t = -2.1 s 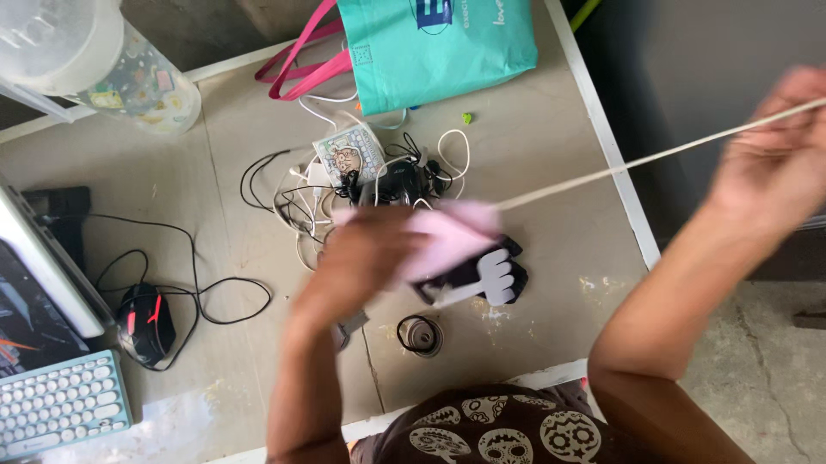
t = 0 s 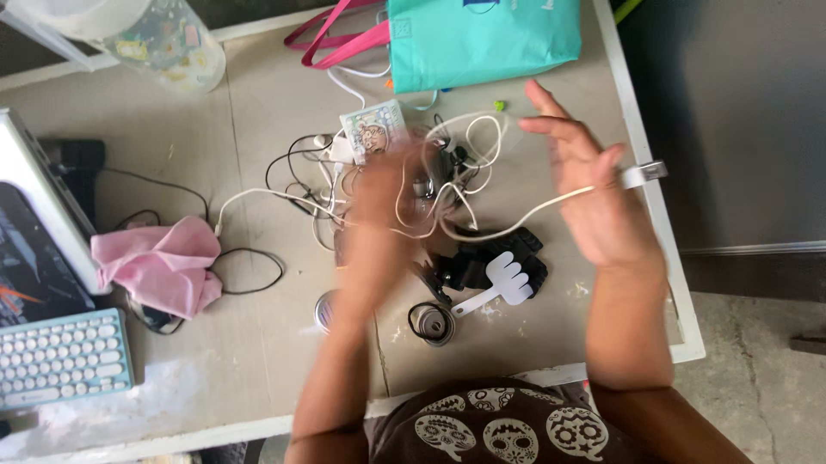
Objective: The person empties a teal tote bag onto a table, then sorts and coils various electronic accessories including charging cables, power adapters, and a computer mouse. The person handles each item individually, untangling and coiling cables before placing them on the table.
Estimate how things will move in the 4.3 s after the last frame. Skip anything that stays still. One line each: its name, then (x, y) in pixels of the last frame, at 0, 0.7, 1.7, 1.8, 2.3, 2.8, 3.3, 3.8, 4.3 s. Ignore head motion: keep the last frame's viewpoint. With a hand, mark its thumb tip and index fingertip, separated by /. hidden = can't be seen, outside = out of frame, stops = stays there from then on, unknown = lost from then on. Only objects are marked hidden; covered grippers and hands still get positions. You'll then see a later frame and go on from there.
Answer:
white USB cable: (475, 236) (540, 181) (565, 192) (549, 200) (558, 173) (563, 183) (531, 196) (529, 170) (571, 185)
left hand: (439, 201)/(421, 145) (510, 184)/(518, 177) (522, 239)/(558, 226) (511, 206)/(539, 190) (525, 233)/(539, 225) (497, 190)/(519, 167) (510, 184)/(510, 176) (514, 213)/(509, 211) (517, 177)/(514, 175)
right hand: (624, 152)/(527, 127) (579, 175)/(605, 126) (575, 172)/(559, 175) (566, 197)/(548, 205) (563, 184)/(554, 188) (604, 176)/(573, 188) (551, 196)/(530, 220) (535, 181)/(529, 187) (629, 165)/(584, 197)

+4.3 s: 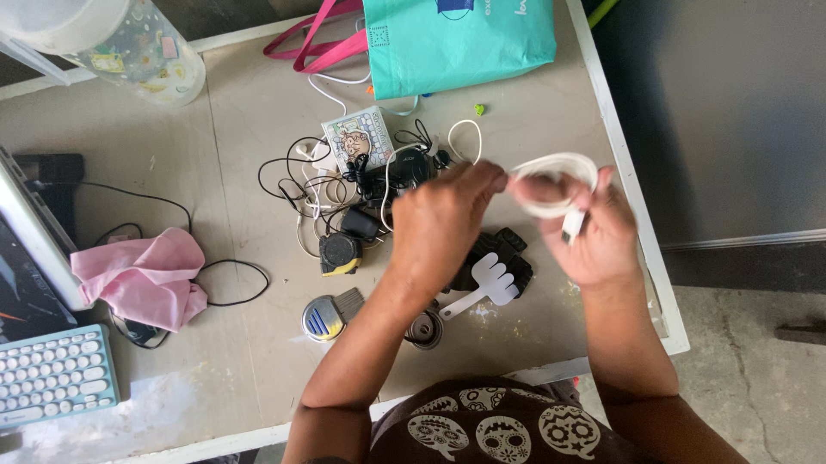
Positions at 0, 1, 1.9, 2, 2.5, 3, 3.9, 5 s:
white USB cable: (555, 184) (517, 201) (513, 201) (514, 202) (519, 185) (511, 176) (530, 148) (525, 157)
left hand: (501, 179)/(498, 176) (471, 200)/(480, 182) (493, 174)/(499, 195) (507, 183)/(514, 188) (473, 202)/(487, 166) (507, 218)/(524, 196) (489, 224)/(512, 206) (505, 192)/(493, 169)
right hand: (611, 163)/(568, 196) (552, 182)/(537, 207) (555, 176)/(527, 189) (553, 181)/(526, 198) (546, 169)/(524, 186) (525, 170)/(507, 184) (569, 151)/(544, 155) (508, 183)/(511, 175)

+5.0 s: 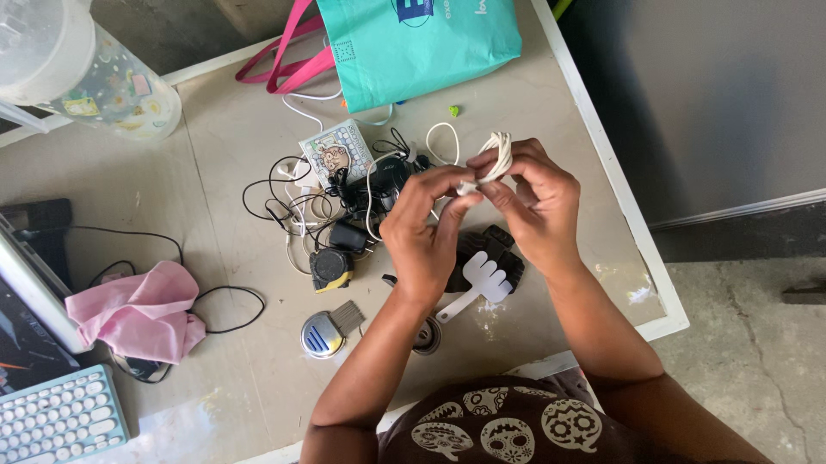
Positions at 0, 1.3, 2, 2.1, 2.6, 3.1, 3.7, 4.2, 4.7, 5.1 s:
white USB cable: (494, 157) (512, 154) (498, 168) (495, 171) (487, 162) (497, 172) (506, 181) (516, 128) stops
white charging cable: (441, 144) (441, 144) (441, 144) (441, 144) (441, 144) (441, 144) (441, 144) (441, 144) (439, 161) (422, 175)
left hand: (478, 194)/(463, 173) (487, 201)/(473, 190) (469, 202)/(464, 162) (473, 195)/(462, 162) (456, 199)/(462, 185) (517, 219)/(523, 201) (491, 188)/(473, 139) (418, 204)/(412, 178) (427, 222)/(434, 205) (389, 204)/(383, 192)
right hand: (482, 185)/(483, 176) (551, 155)/(533, 155) (507, 193)/(505, 183) (500, 197)/(498, 186) (493, 178)/(491, 166) (499, 231)/(491, 220) (519, 178)/(515, 160) (516, 114)/(521, 105) (475, 163)/(469, 152) (555, 160)/(536, 173)

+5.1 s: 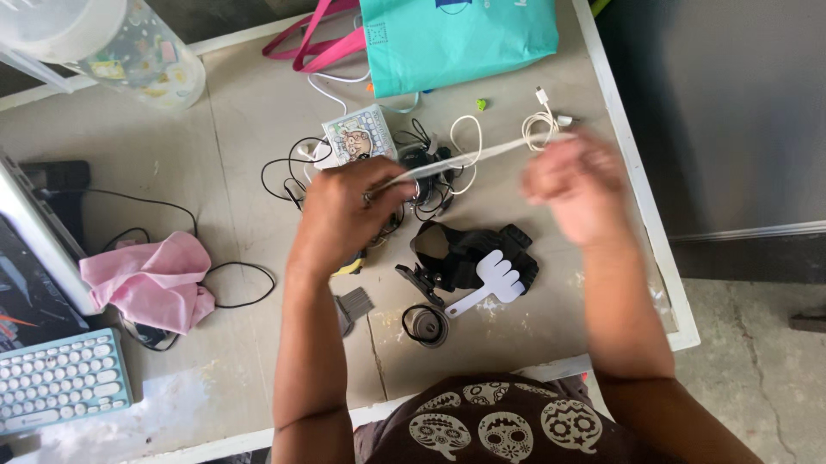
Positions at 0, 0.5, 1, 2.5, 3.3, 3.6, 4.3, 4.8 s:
white charging cable: (458, 159) (435, 154) (442, 173) (466, 185) (448, 175) (458, 212) (457, 182) (469, 204)
left hand: (409, 191)/(404, 179) (324, 173)/(314, 172) (323, 178)/(333, 172) (463, 208)/(460, 193) (424, 193)/(391, 156) (463, 194)/(462, 160) (398, 216)/(418, 152) (403, 188)/(368, 147)
right hand: (582, 160)/(560, 172) (703, 124)/(667, 153) (675, 119)/(664, 121) (484, 178)/(490, 181) (512, 162)/(515, 166) (497, 178)/(501, 182) (505, 176)/(509, 174) (526, 162)/(526, 165)

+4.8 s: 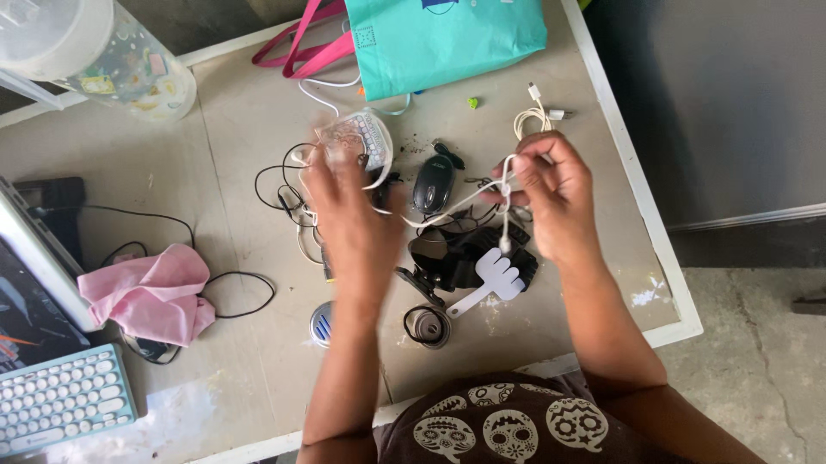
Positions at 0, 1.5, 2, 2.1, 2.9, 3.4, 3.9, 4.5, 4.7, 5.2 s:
white charging cable: (452, 208) (461, 189) (422, 193) (410, 190) (442, 199) (390, 205) (348, 210) (357, 207) (289, 214) (334, 208)
left hand: (393, 189)/(354, 150) (471, 210)/(462, 197) (277, 264)/(294, 263) (188, 243)/(241, 256) (446, 181)/(437, 179) (207, 183)/(227, 179) (35, 253)/(53, 233) (208, 142)/(233, 132) (42, 180)/(69, 157) (158, 183)/(171, 188)
right hand: (517, 157)/(517, 160) (482, 177)/(495, 176) (517, 138)/(521, 139) (509, 142)/(513, 145) (449, 212)/(463, 172) (481, 196)/(484, 186) (520, 190)/(500, 189) (378, 260)/(366, 227) (416, 221)/(399, 220) (446, 207)/(430, 195)

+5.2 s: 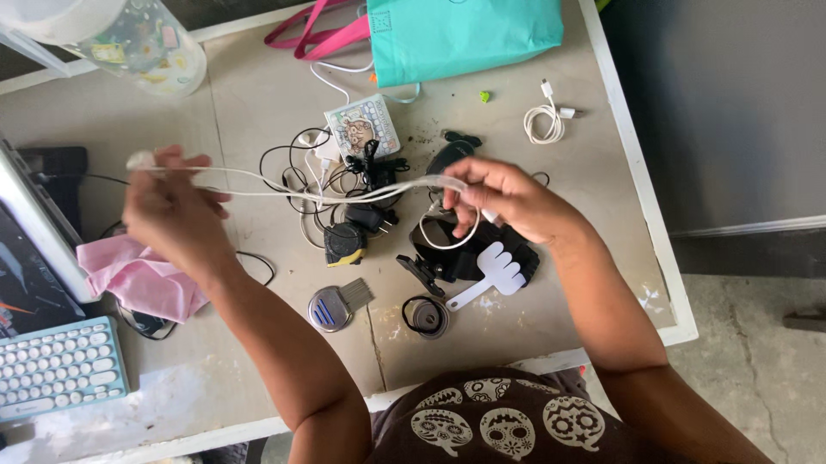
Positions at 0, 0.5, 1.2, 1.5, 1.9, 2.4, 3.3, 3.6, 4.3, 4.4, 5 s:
white charging cable: (348, 197) (451, 185) (519, 193) (517, 198) (520, 164) (509, 168) (515, 199) (576, 143) (541, 166) (559, 146) (516, 207)
left hand: (174, 161)/(185, 167) (454, 204)/(451, 169) (455, 175)/(466, 169) (491, 219)/(498, 214) (474, 180)/(474, 183) (494, 241)/(516, 229) (501, 205)/(498, 196) (483, 204)/(497, 195) (488, 181)/(488, 180) (483, 201)/(491, 196) (465, 166)/(469, 151)
right hand: (461, 202)/(445, 190) (476, 184)/(475, 182) (570, 131)/(542, 153) (528, 157)/(506, 156) (591, 164)/(555, 186) (521, 183)/(499, 173) (528, 205)/(512, 226) (613, 162)/(575, 180) (592, 165)/(553, 203) (597, 144)/(555, 168) (553, 212)/(555, 241)

